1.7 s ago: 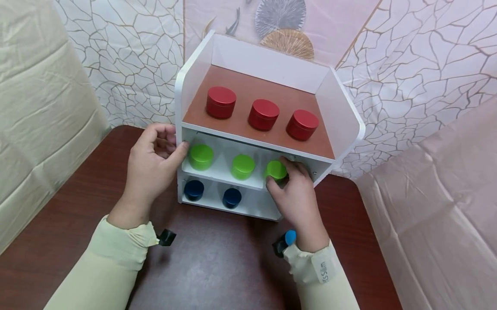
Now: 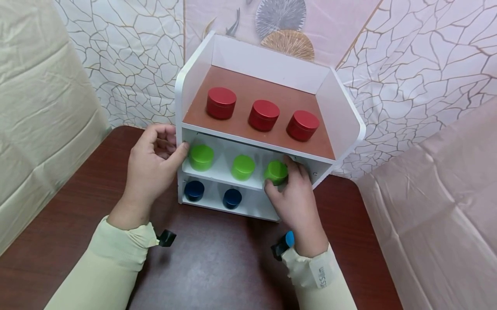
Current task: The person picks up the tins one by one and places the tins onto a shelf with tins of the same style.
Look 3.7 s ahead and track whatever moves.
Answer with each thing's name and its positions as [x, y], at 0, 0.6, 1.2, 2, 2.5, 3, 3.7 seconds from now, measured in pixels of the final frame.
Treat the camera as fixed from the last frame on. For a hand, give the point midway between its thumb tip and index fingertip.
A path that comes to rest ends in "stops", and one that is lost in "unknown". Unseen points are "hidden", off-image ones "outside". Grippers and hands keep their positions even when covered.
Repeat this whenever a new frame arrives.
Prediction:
right hand: [279, 168] [286, 172] [299, 187] [312, 216] [309, 228] [299, 237] [296, 240]

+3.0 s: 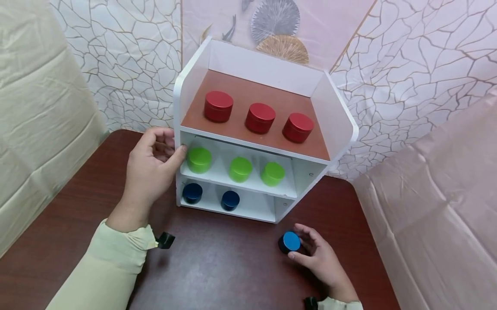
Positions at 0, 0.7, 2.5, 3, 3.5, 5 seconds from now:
blue round tin: [290, 242] [290, 242] [284, 241] [282, 241] [281, 238] [271, 222]
right hand: [297, 237] [293, 240] [288, 239] [286, 238] [285, 236] [275, 221]

